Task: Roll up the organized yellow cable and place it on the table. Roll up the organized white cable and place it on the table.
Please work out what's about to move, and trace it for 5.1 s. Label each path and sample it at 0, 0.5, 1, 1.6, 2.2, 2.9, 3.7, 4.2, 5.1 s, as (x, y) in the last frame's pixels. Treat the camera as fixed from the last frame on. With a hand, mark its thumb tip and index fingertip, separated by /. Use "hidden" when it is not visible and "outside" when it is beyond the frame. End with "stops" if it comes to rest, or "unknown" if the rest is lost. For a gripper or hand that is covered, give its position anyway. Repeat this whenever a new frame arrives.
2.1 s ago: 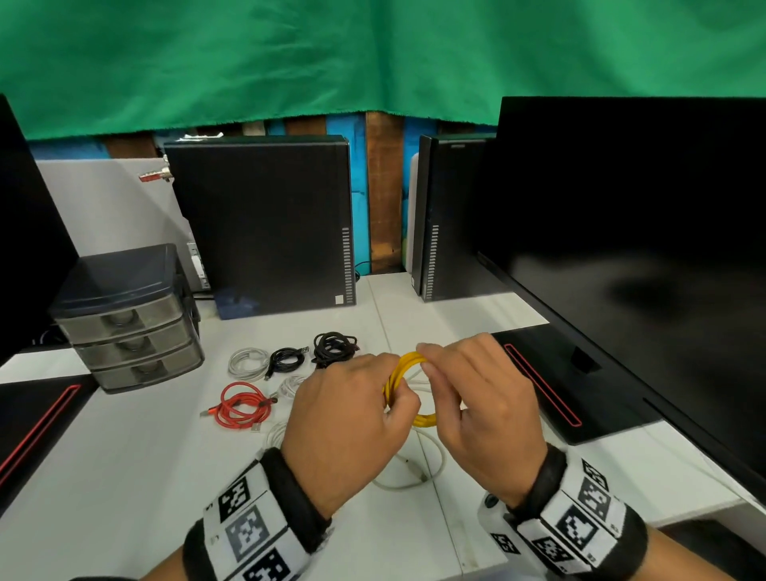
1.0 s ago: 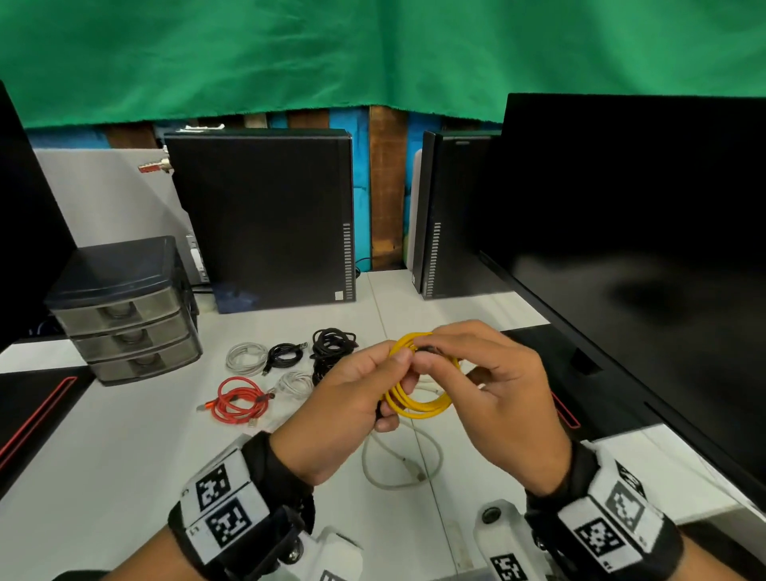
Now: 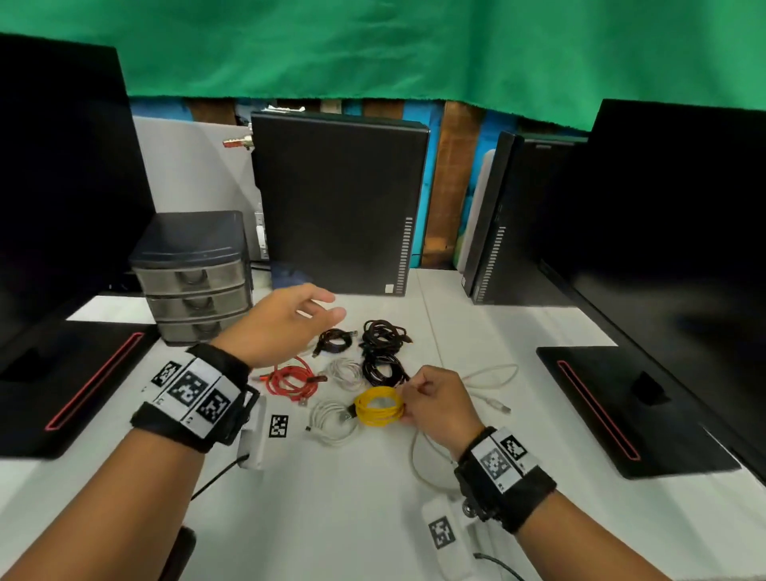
yellow cable: (379, 406) (408, 419) stops
off-white USB cable: (449, 429) (477, 431) (502, 403) (561, 405) (499, 414) (522, 423) (544, 456) (495, 354) (518, 327)
left hand: (344, 308)/(339, 299) (389, 351)/(389, 345) (469, 461)/(455, 472) (512, 336)/(538, 371) (475, 340)/(500, 368) (477, 351)/(478, 385) (483, 363)/(488, 403) (459, 298)/(488, 312) (485, 296)/(511, 334)
right hand: (397, 390)/(407, 396) (451, 401)/(463, 404) (485, 448)/(496, 456) (552, 346)/(518, 348) (498, 373)/(463, 353) (508, 360)/(487, 346) (534, 395)/(522, 417) (470, 388)/(448, 395) (539, 339)/(521, 336)

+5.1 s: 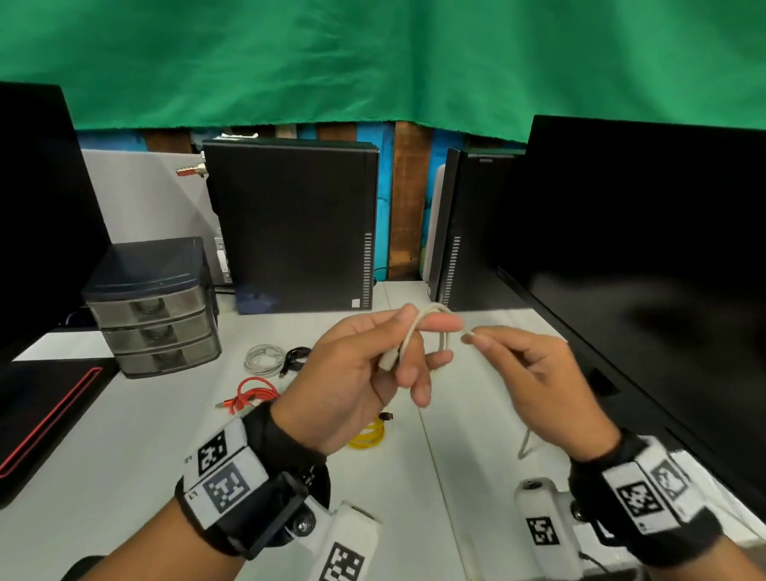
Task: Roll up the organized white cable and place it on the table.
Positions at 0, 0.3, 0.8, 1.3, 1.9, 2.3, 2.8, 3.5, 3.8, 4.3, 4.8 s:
off-white USB cable: (426, 332) (364, 362) (435, 383) (368, 348) (394, 351) (409, 375) (400, 336) (427, 375) (408, 330) (420, 343) (430, 389)
left hand: (412, 305)/(447, 338) (362, 290)/(391, 296) (435, 351)/(472, 389) (369, 280)/(405, 320) (388, 320)/(401, 374) (392, 317)/(404, 362) (380, 285)/(424, 315) (427, 339)/(450, 393) (388, 295)/(437, 312) (412, 325)/(455, 338) (427, 337)/(434, 401)
right hand: (477, 342)/(460, 340) (385, 449)/(397, 467) (484, 347)/(464, 359) (389, 476)/(372, 461) (497, 365)/(483, 354) (437, 383)/(437, 328) (474, 350)/(464, 329) (467, 356)/(448, 353) (405, 411)/(403, 438) (420, 416)/(374, 431) (440, 393)/(421, 350)

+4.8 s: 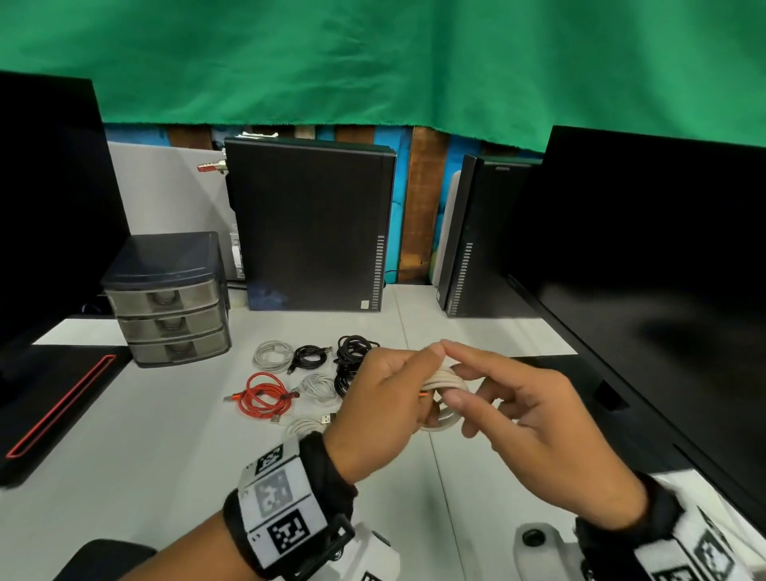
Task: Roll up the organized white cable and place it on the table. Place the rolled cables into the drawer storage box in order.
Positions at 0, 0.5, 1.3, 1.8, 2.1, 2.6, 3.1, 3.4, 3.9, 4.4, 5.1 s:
off-white USB cable: (440, 393) (462, 388) (484, 373) (478, 397) (474, 390) (445, 380) (372, 341) (329, 338) (270, 305) (229, 280) (180, 308)
translucent plastic drawer: (163, 298) (163, 298) (163, 298) (163, 298) (163, 298) (163, 298) (163, 298) (163, 298) (163, 298) (170, 298) (183, 323)
left hand: (439, 341)/(445, 405) (423, 332)/(468, 375) (458, 389)/(486, 367) (466, 393)/(474, 393) (457, 378)/(467, 380) (452, 395)/(436, 346) (377, 322)/(374, 325) (329, 328)/(324, 333) (172, 289)/(177, 295) (183, 333)/(175, 300) (167, 341)/(152, 345)
right hand: (451, 397)/(434, 353) (481, 356)/(481, 394) (506, 332)/(506, 386) (481, 354)/(464, 402) (489, 361)/(463, 396) (464, 358)/(450, 389) (379, 321)/(384, 347) (337, 328)/(335, 323) (283, 301)/(292, 296) (249, 274)/(255, 271) (193, 289)/(194, 292)

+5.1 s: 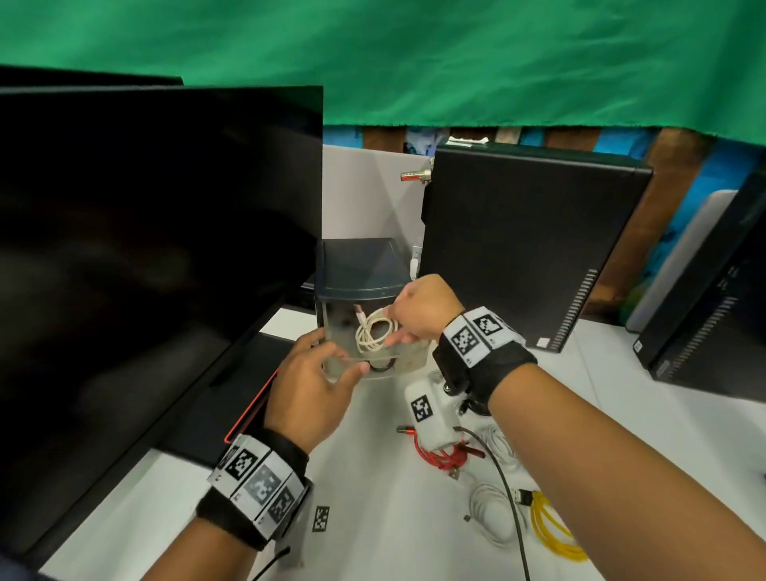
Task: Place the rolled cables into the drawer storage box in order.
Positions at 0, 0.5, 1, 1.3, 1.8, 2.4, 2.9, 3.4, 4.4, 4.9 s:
off-white USB cable: (376, 332) (355, 331) (344, 330) (350, 335) (349, 326) (335, 322) (348, 306) stops
red coiled cable: (440, 452) (440, 452) (440, 452) (440, 452) (440, 452) (440, 452) (440, 452) (417, 443) (365, 318) (377, 312)
left hand: (364, 367)/(350, 368) (368, 365)/(359, 367) (365, 366)/(357, 367) (365, 366)/(362, 361) (367, 367)/(360, 370) (370, 368)/(364, 366) (367, 361)/(364, 363) (365, 359)/(362, 362) (366, 360)/(360, 363) (365, 358)/(366, 358)
right hand: (389, 313)/(392, 318) (363, 340)/(369, 343) (341, 316)/(330, 309) (346, 323)/(362, 335) (344, 349)/(349, 343) (352, 339)/(352, 338) (423, 279)/(430, 294) (419, 469)/(421, 432) (371, 324)/(374, 323) (379, 301)/(405, 302)

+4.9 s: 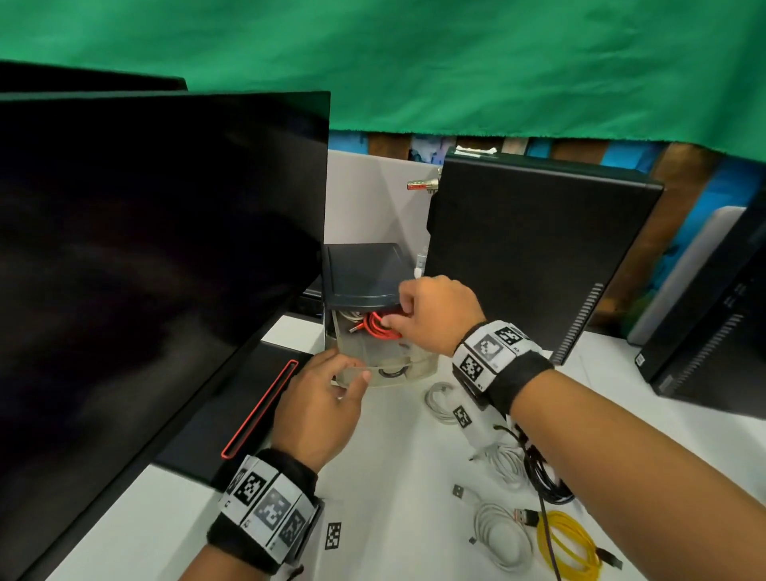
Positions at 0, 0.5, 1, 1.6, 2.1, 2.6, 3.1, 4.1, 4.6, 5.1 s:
light grey coiled cable: (444, 401) (433, 402) (428, 307) (364, 333) (376, 317) hidden hidden hidden hidden hidden
black braided coiled cable: (550, 422) (550, 422) (550, 422) (550, 422) (550, 422) (550, 422) (587, 413) (376, 355) (380, 342) (384, 338)
translucent plastic drawer: (385, 350) (385, 347) (385, 348) (367, 352) (385, 324) (380, 315) stops
translucent plastic drawer: hidden hidden hidden hidden (392, 344) (392, 344) (380, 343) (373, 371) (377, 365) (386, 368)
left hand: (369, 372)/(371, 373) (369, 372)/(368, 373) (368, 372)/(364, 360) (361, 372)/(348, 358) (362, 330)/(320, 299) (377, 328)/(388, 344) (390, 367)/(383, 341) (380, 381)/(364, 397) (376, 388)/(363, 397) (376, 386)/(366, 403)
right hand: (383, 313)/(410, 314) (435, 426)/(441, 400) (411, 311)/(430, 299) (343, 337)/(354, 335) (480, 298)/(474, 317) (528, 418)/(534, 380) (550, 419)/(558, 400) (364, 367)/(384, 340) (389, 339)/(389, 334) (399, 336)/(398, 337)

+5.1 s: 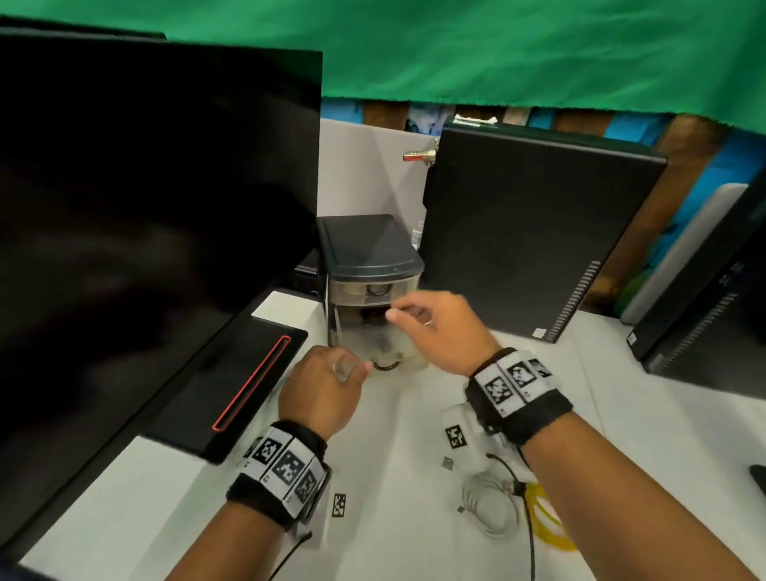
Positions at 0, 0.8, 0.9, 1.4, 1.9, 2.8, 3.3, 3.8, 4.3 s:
small black coiled cable: hidden (424, 330) (384, 328) (363, 340) (357, 328) stops
glossy black coiled cable: (545, 450) (545, 450) hidden hidden hidden (535, 398) (379, 323) (394, 332) (389, 327)
left hand: (368, 361)/(358, 377) (367, 360)/(362, 369) (364, 360)/(364, 361) stops
right hand: (392, 311)/(391, 312) (413, 347)/(402, 328) (374, 344)/(364, 320) (367, 346)/(371, 354) (350, 335)/(361, 355) (531, 425)/(517, 392) (385, 344)/(388, 312) (426, 316)/(414, 323) (397, 314)/(407, 318)

